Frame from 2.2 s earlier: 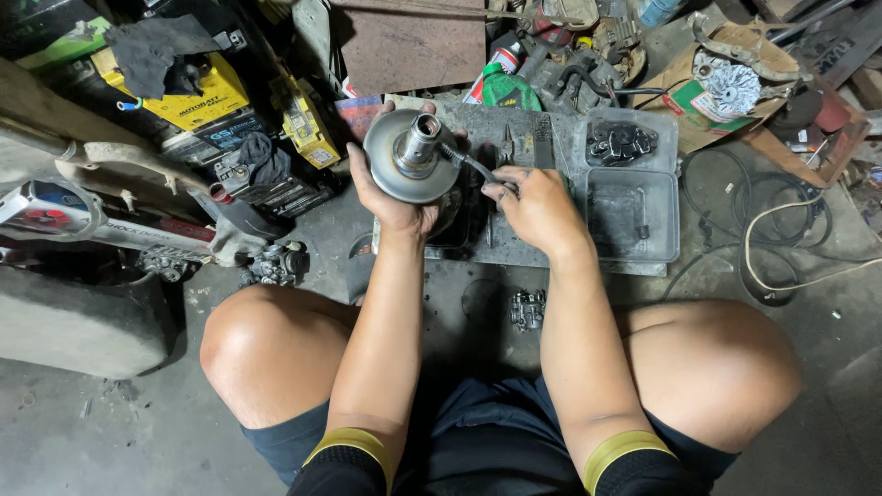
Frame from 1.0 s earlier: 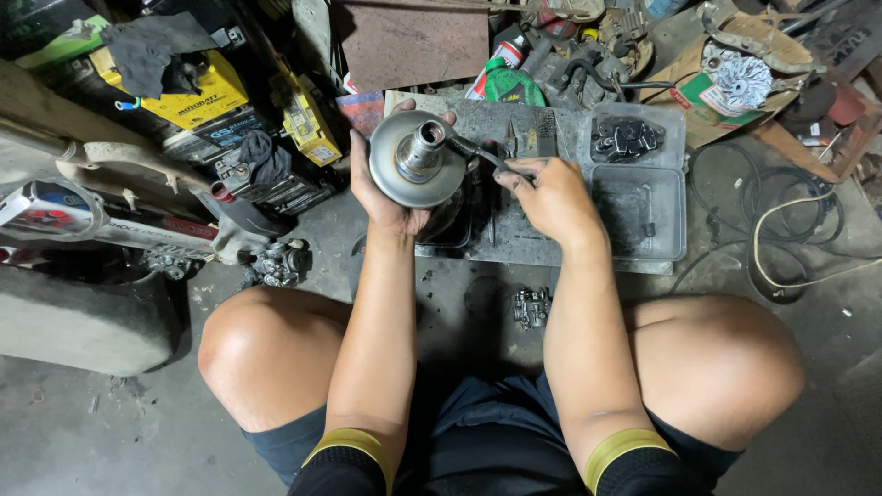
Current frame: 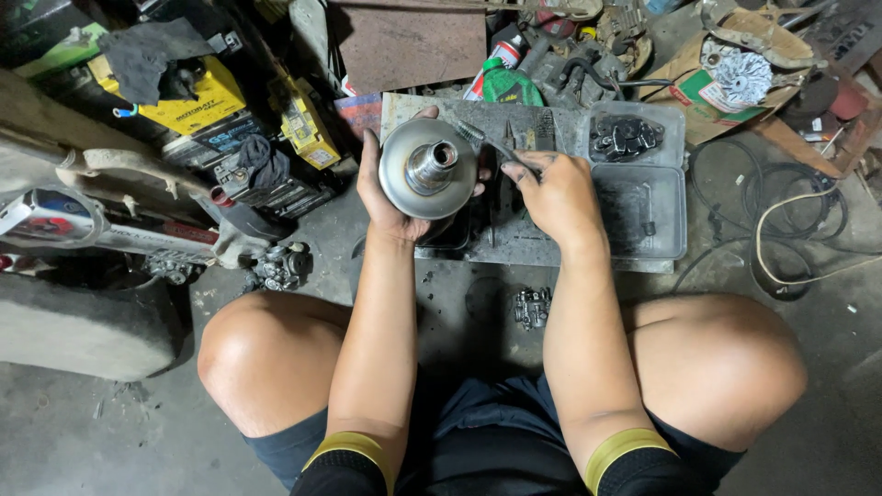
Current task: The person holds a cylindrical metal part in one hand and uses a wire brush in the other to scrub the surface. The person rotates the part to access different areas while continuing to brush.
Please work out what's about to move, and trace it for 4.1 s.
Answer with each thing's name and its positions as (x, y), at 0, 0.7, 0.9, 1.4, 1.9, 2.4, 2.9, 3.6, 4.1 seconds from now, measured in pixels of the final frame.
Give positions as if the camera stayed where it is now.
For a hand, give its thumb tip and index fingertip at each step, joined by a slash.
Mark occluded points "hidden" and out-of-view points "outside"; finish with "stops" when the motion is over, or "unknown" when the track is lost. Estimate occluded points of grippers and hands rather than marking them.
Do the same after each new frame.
round metal pulley with shaft: (427, 168) (438, 173) (441, 175) (445, 178) (446, 187) (447, 186) (450, 190) (456, 190) (448, 177)
small dark brush: (496, 146) (497, 147) (495, 149) (492, 151) (481, 167) (482, 159) (484, 152) (501, 152) (491, 146)
left hand: (363, 134)/(434, 112) (383, 130)/(452, 107) (387, 135)/(459, 112) (394, 136)/(462, 115) (399, 131)/(474, 122) (391, 129)/(474, 122) (390, 136)/(474, 128) (424, 139)/(466, 123) (401, 132)/(455, 105)
right hand: (515, 164)/(514, 154) (507, 162)/(508, 154) (507, 166)/(507, 157) (496, 170)/(511, 160) (496, 179)/(506, 167) (498, 169)/(508, 166) (497, 170)/(511, 163) (516, 172)/(529, 168) (513, 167)/(516, 162)

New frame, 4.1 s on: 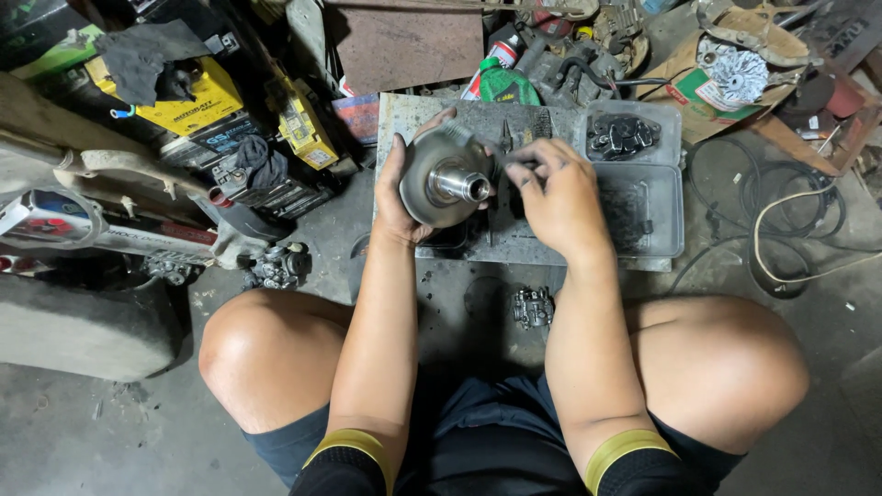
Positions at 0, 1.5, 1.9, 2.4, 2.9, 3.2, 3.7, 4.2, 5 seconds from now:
round metal pulley with shaft: (445, 178) (427, 165) (423, 162) (416, 159) (427, 169) (424, 167) (417, 164) (416, 161) (423, 164)
small dark brush: (488, 147) (491, 149) (481, 155) (483, 161) (496, 153) (494, 161) (485, 179) (499, 156) (499, 158)
left hand: (398, 134)/(452, 106) (369, 144)/(424, 102) (362, 137)/(422, 96) (349, 134)/(416, 92) (370, 132)/(441, 106) (364, 131)/(433, 105) (356, 130)/(424, 104) (355, 130)/(426, 102) (357, 127)/(435, 104)
right hand: (510, 168)/(513, 162) (511, 180)/(519, 178) (499, 181)/(505, 180) (506, 178)/(506, 173) (523, 170)/(527, 171) (521, 176)/(525, 179) (509, 191)/(515, 189) (520, 168)/(528, 164) (520, 173)/(530, 167)

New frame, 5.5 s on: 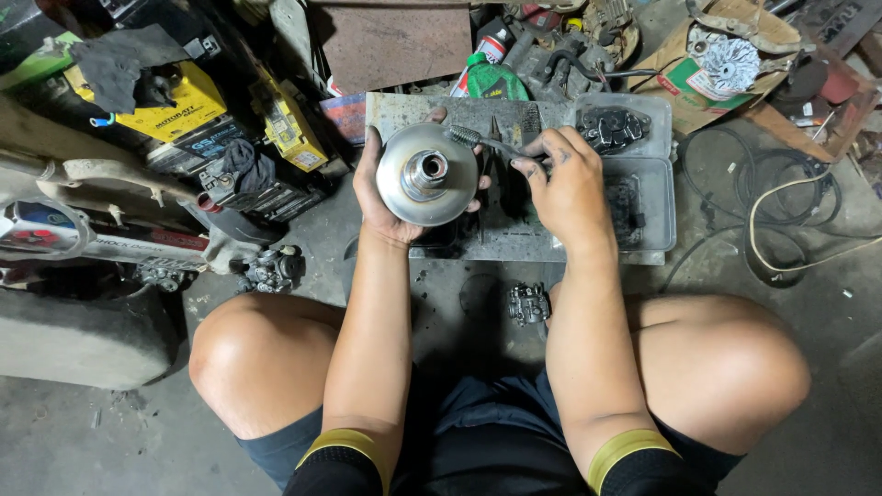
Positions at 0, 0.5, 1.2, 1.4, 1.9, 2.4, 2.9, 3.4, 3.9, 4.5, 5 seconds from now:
small dark brush: (498, 146) (486, 152) (490, 144) (481, 149) (461, 172) (479, 146) (465, 143) (483, 137) (466, 148) (470, 167) (478, 166)
left hand: (368, 132)/(444, 112) (375, 131)/(446, 112) (380, 133)/(446, 114) (383, 133)/(444, 115) (389, 132)/(447, 114) (382, 131)/(434, 110) (390, 131)/(439, 110) (386, 127)/(429, 104) (383, 131)/(430, 106) stops
right hand: (517, 158)/(529, 154) (505, 170)/(517, 162) (506, 159)/(518, 153) (502, 168)/(509, 164) (485, 183)/(483, 179) (498, 168)/(504, 165) (489, 169)/(495, 163) (501, 161)/(514, 159) (486, 170)/(492, 165) (483, 170)/(485, 161) (495, 169)/(499, 159)

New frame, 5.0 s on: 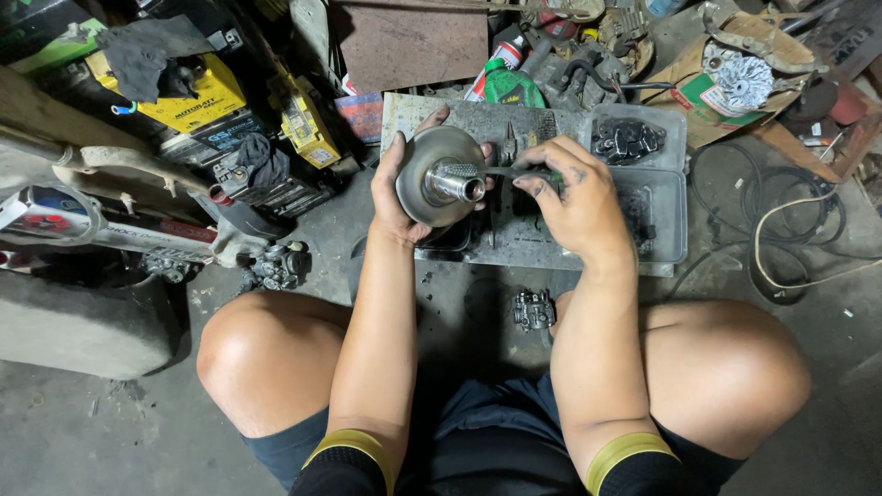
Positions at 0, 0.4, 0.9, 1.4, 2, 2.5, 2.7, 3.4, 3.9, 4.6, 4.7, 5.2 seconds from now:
small dark brush: (496, 171) (499, 175) (510, 175) (516, 174) (513, 180) (517, 177) (516, 179) (513, 185) (518, 183) (529, 178) (542, 165) (504, 189)
left hand: (402, 135)/(448, 109) (405, 136)/(453, 112) (405, 134)/(455, 112) (409, 135)/(464, 114) (410, 134)/(470, 114) (407, 137)/(471, 116) (401, 132)/(465, 111) (412, 135)/(472, 113) stops
right hand: (513, 175)/(517, 165) (513, 177)/(518, 164) (520, 177)/(523, 166) (533, 172)/(533, 161) (528, 182)/(529, 167) (539, 179)/(541, 165) (536, 180)/(537, 169) (530, 185)/(530, 171) (537, 185)/(534, 173) (550, 178)/(551, 166) (559, 169)/(565, 155) (521, 192)/(521, 177)

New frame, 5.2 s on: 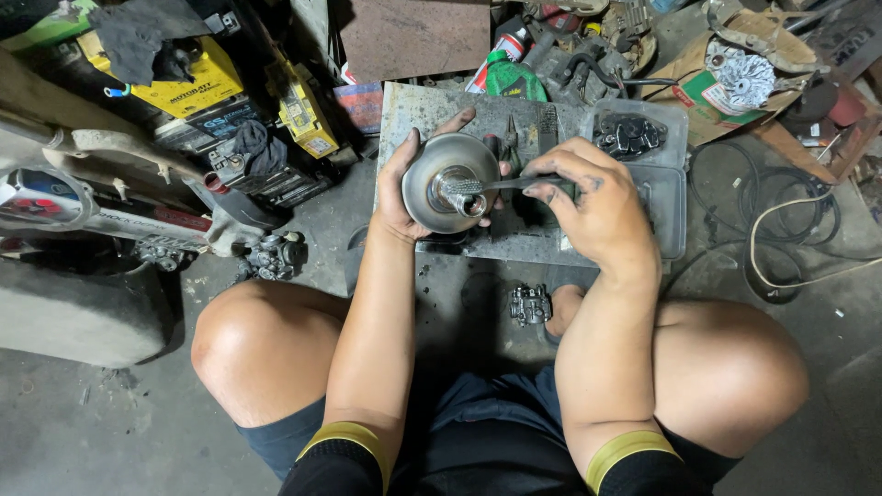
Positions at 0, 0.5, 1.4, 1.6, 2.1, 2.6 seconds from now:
small dark brush: (507, 183) (520, 180) (510, 193) (508, 194) (507, 198) (519, 199)
left hand: (412, 129)/(474, 108) (402, 123)/(466, 103) stops
right hand: (524, 187)/(524, 172) (538, 179)/(541, 168) (526, 189)/(528, 175) (525, 192)/(528, 176) (523, 197)/(526, 179) (539, 199)/(541, 184)

